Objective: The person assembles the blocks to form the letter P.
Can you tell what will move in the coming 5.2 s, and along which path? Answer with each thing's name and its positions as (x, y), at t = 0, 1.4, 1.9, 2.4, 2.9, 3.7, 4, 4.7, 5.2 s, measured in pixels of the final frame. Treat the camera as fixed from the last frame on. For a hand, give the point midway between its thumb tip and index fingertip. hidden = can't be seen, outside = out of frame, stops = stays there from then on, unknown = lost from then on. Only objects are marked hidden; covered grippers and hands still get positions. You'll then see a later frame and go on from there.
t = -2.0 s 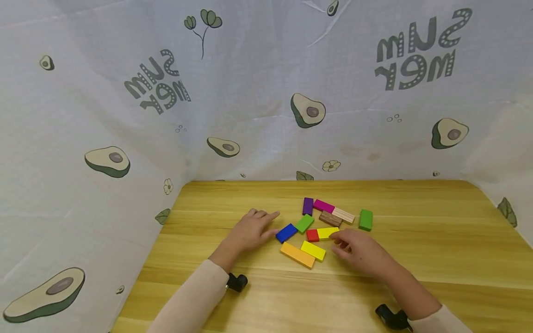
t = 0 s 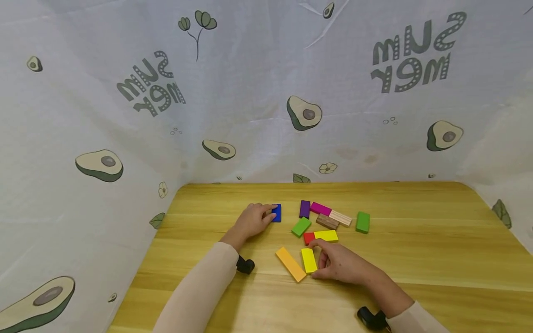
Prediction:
yellow block: (309, 260) (289, 238) (279, 227) (277, 221) stops
right hand: (319, 265) (298, 243) (289, 230) (287, 225) (286, 225) (287, 225) (288, 225) (295, 215) (316, 209)

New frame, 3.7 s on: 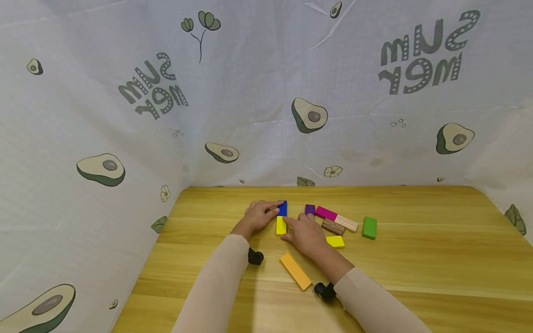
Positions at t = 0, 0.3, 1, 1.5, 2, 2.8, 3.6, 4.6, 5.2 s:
purple block: (310, 210) (310, 210) (310, 210) (309, 212) (309, 212) (298, 218) (280, 241) stops
right hand: (291, 229) (292, 230) (299, 220) (322, 214) (322, 214) (309, 221) (289, 243) (295, 240) (314, 235)

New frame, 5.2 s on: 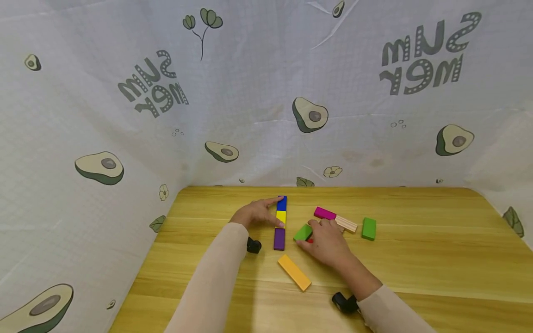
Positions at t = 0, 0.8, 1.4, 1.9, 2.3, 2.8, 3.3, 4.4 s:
long orange block: (295, 273) (292, 272) (285, 273) (278, 266) stops
right hand: (314, 235) (300, 274) (295, 275) (285, 274) (285, 274) (285, 272) (284, 271) (316, 237)

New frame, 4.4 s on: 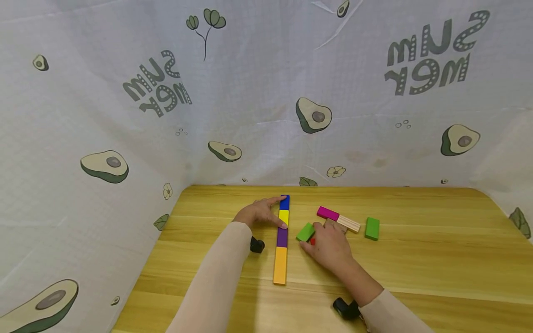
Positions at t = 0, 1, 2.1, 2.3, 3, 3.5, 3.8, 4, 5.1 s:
light green block: (306, 232) (286, 268) (278, 302) stops
yellow block: (334, 243) (334, 243) (334, 243) (334, 243) (334, 243) (334, 242) (334, 243) (335, 242) (311, 201)
right hand: (319, 238) (296, 274) (281, 310) (282, 309) (311, 258) (341, 243) (347, 247) (348, 246) (326, 203)

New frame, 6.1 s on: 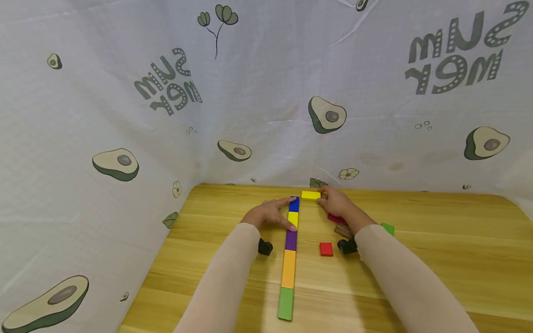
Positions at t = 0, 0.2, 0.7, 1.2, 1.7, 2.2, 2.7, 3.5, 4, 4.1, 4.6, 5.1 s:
magenta block: (336, 218) (336, 218) (336, 218) (336, 218) (336, 218) (338, 218) (340, 216) (334, 200) (331, 198) stops
right hand: (328, 196) (326, 196) (326, 195) (328, 194) (346, 210) (358, 224) (359, 221) (352, 205) (348, 200) stops

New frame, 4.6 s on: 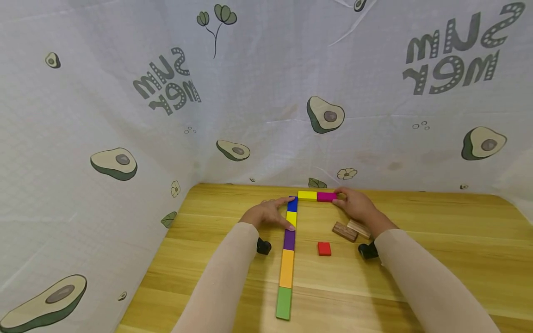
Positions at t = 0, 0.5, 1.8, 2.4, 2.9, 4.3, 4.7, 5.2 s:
dark brown wooden block: (345, 231) (345, 231) (345, 231) (344, 232) (342, 232) (344, 207) stops
right hand: (345, 197) (344, 197) (357, 217) (366, 244) (356, 237) (355, 208) stops

